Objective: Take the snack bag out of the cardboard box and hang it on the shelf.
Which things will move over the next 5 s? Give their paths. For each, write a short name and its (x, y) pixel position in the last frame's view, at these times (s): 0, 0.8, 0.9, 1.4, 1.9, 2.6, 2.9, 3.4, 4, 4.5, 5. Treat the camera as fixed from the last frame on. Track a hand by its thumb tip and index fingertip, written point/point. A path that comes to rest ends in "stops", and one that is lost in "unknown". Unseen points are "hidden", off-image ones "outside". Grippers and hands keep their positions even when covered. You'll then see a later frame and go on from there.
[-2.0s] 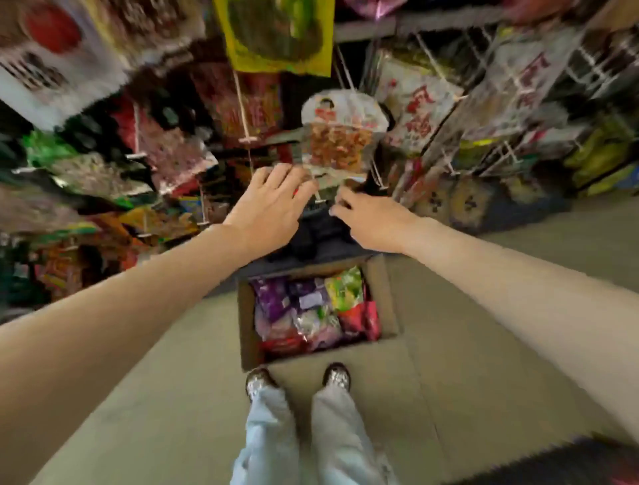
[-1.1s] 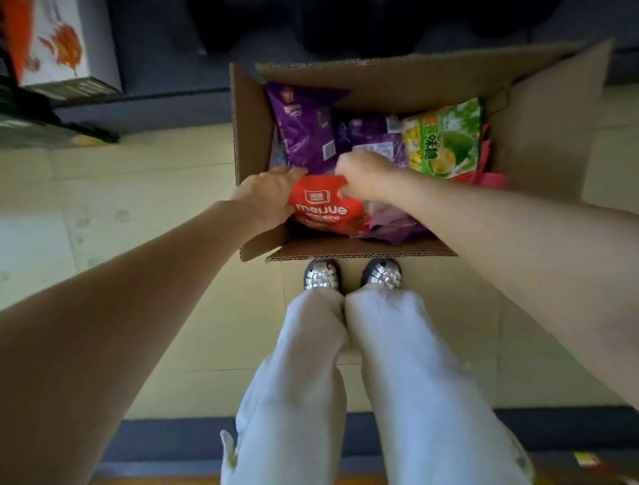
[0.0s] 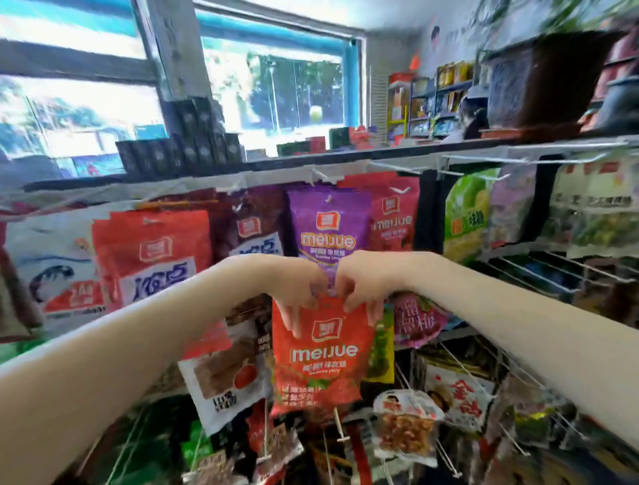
red Meijue gummy bag: (319, 355) (232, 273) (231, 282) (239, 312) (380, 315) (409, 238) (407, 244) (392, 221) stops
left hand: (319, 303)/(323, 301) (243, 215)/(226, 229) (233, 227)/(222, 240) (259, 249)/(242, 262) (385, 256)/(364, 268) (398, 178)/(391, 190) (395, 184)/(388, 194) (424, 357)/(442, 338) outside outside outside
right hand: (348, 305)/(357, 302) (250, 211)/(259, 214) (250, 221)/(258, 224) (252, 250)/(266, 256) (387, 264)/(404, 264) (411, 175)/(420, 180) (409, 186)/(420, 191) (462, 291)/(461, 274) outside outside outside

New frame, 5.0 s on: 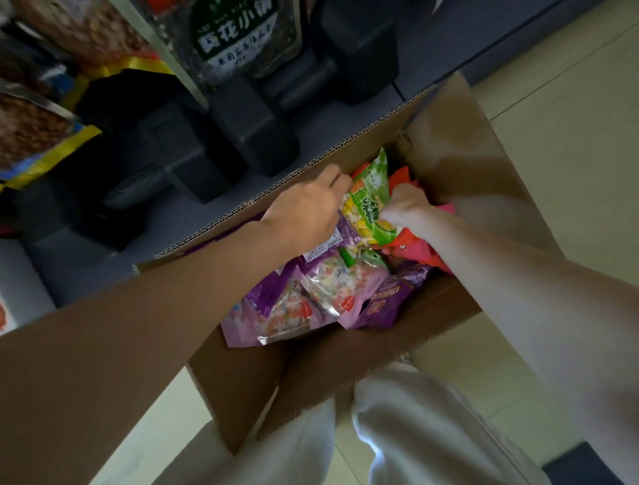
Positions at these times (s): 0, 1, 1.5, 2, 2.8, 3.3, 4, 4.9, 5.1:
red Meijue gummy bag: (407, 246) (407, 246) (407, 246) (407, 246) (407, 246) (407, 246) (407, 246) (359, 205) (392, 199)

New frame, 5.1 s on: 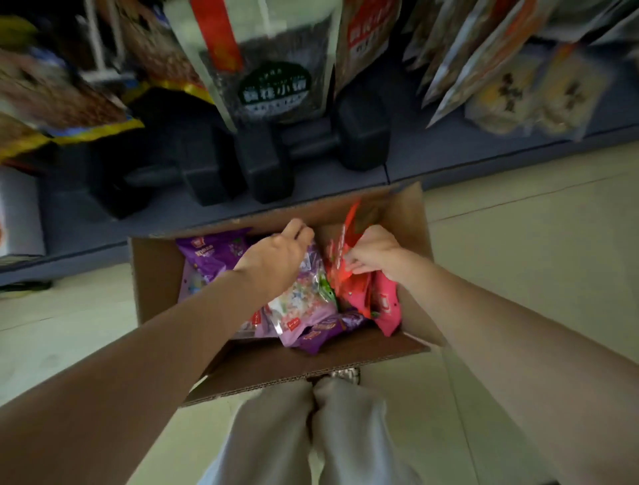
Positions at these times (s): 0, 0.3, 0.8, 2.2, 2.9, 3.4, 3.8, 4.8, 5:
red Meijue gummy bag: (359, 295) (359, 295) (359, 295) (359, 295) (359, 295) (355, 256) (348, 264) (403, 161) hidden

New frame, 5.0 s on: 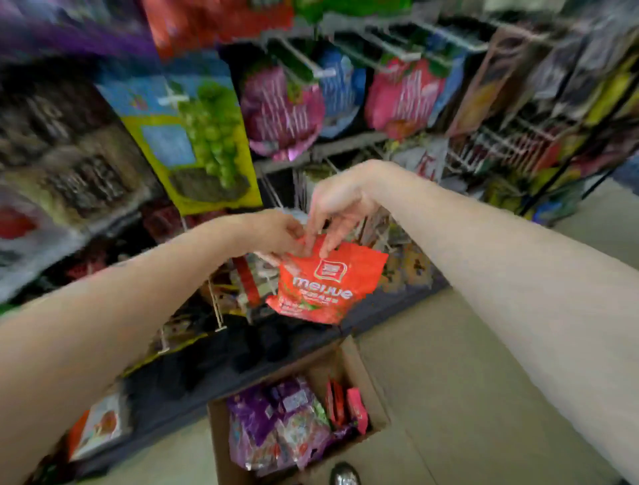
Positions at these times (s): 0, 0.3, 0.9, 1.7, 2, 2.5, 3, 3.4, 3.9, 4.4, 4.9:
red Meijue gummy bag: (326, 283) (269, 95) outside outside outside outside stops
pink Meijue gummy bag: (330, 404) (330, 404) (330, 404) (330, 404) (330, 404) (330, 404) (330, 404) (310, 389) (324, 371) (320, 143) outside
left hand: (308, 255)/(307, 253) (244, 5)/outside unknown
right hand: (316, 241)/(307, 253) outside outside outside outside (321, 84)/(312, 102) (336, 361)/(332, 355) (309, 403)/(318, 397) (332, 361)/(335, 358) (337, 119)/(360, 114) outside

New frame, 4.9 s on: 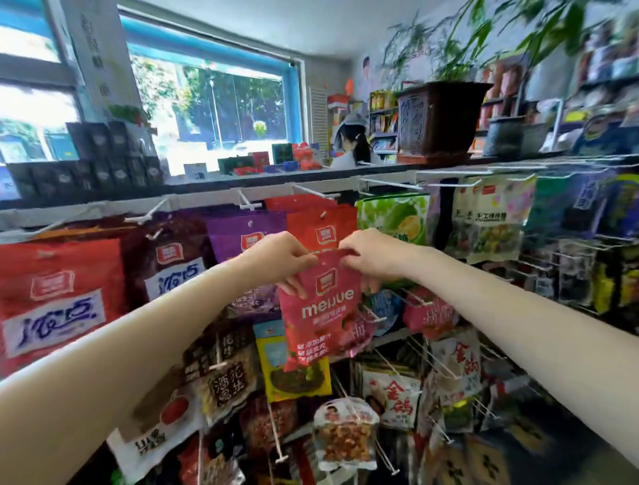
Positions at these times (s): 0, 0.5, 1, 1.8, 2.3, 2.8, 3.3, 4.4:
pink Meijue gummy bag: (321, 308) (328, 277) (309, 272) (295, 219) stops
red Meijue gummy bag: outside outside outside outside outside outside outside (351, 285)
left hand: (316, 257)/(306, 274) (315, 215)/(319, 226) (310, 205)/(311, 209) (333, 407)/(352, 375) outside outside outside (331, 227)/(329, 229)
right hand: (337, 257)/(338, 261) (338, 213)/(341, 210) (340, 253)/(314, 231) (384, 383)/(377, 387) outside outside outside (372, 227)/(379, 233)

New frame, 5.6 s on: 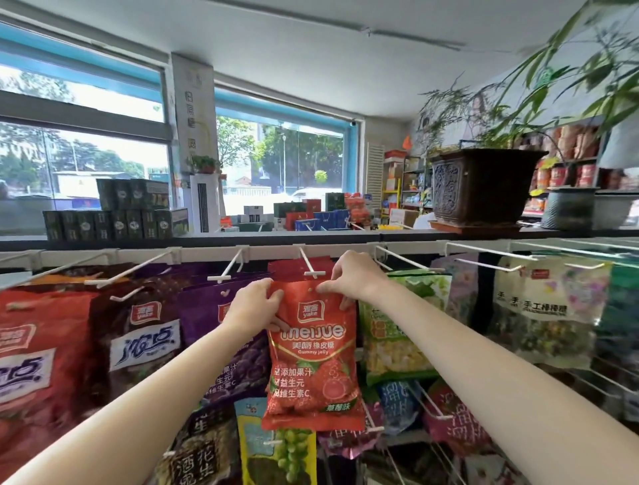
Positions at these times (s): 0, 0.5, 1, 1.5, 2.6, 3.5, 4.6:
pink Meijue gummy bag: outside outside outside outside outside (273, 450) (318, 362)
left hand: (282, 289)/(285, 296) (283, 371)/(303, 338) outside outside outside (256, 344)/(268, 364) (303, 279)/(303, 296)
right hand: (316, 286)/(330, 291) (329, 303)/(334, 277) outside outside outside (290, 366)/(296, 370) (328, 278)/(343, 298)

